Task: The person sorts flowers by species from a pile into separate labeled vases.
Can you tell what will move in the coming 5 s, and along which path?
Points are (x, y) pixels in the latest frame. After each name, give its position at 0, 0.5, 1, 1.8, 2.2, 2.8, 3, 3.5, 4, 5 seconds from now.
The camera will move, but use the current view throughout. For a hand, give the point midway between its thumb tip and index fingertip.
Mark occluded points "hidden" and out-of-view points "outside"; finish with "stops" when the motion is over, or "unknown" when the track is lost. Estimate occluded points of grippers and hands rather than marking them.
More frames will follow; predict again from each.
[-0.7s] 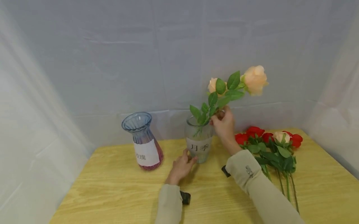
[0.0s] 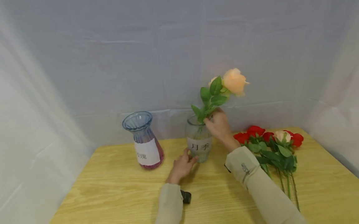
peach rose: (234, 82) (238, 89) (241, 94) (218, 101) stops
right hand: (200, 115) (200, 115) (209, 106) (213, 119) (225, 124) (238, 132) (245, 135) (259, 140) (272, 145) (285, 165)

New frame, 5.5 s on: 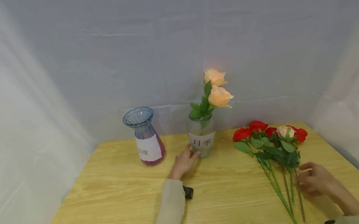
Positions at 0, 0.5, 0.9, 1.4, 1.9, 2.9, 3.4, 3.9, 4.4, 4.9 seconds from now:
pale peach rose with dark leaves: (286, 132) (286, 132) (285, 132) (287, 130) (290, 123) (303, 110) (308, 103) (315, 105) (316, 104) (320, 102)
right hand: (289, 173) (289, 177) (288, 178) (289, 177) (290, 171) (289, 158) (281, 150) (281, 146) (277, 142) (273, 137)

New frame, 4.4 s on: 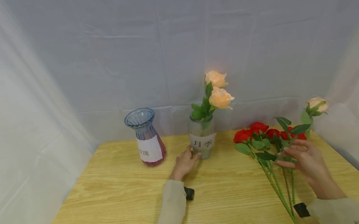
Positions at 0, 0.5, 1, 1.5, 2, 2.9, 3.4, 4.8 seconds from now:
pale peach rose with dark leaves: (317, 105) (321, 104) (321, 101) (320, 102) (313, 105) (303, 99) (303, 99) (303, 79)
right hand: (278, 143) (274, 138) (270, 133) (264, 129) (258, 127) (245, 120) (243, 117) (229, 105)

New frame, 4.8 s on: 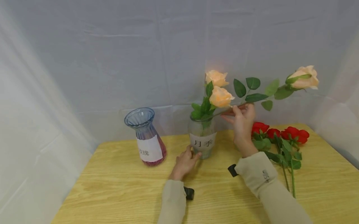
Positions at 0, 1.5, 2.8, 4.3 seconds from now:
pale peach rose with dark leaves: (304, 78) (255, 80) (218, 90) (214, 94)
left hand: (191, 147) (191, 147) (191, 147) (157, 149)
right hand: (229, 105) (206, 113) (207, 121) (243, 129)

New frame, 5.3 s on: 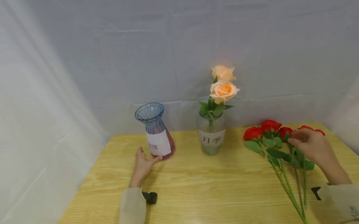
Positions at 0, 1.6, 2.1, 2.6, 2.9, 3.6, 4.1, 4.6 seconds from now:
right hand: (282, 137) (283, 159) (277, 165) (274, 172) (274, 173) (275, 182) (273, 185) (272, 181)

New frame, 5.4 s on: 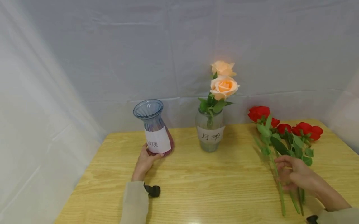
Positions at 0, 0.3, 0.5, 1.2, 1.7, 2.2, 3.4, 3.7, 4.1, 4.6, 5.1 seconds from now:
red rose: (259, 114) (268, 108) (275, 105) (294, 99) (303, 96) (326, 99) (327, 97) (320, 99) (319, 99) (325, 109) (321, 120)
right hand: (270, 168) (269, 163) (269, 160) (266, 152) (265, 145) (266, 140) (255, 130) (250, 129) (242, 127) (236, 127) (228, 123)

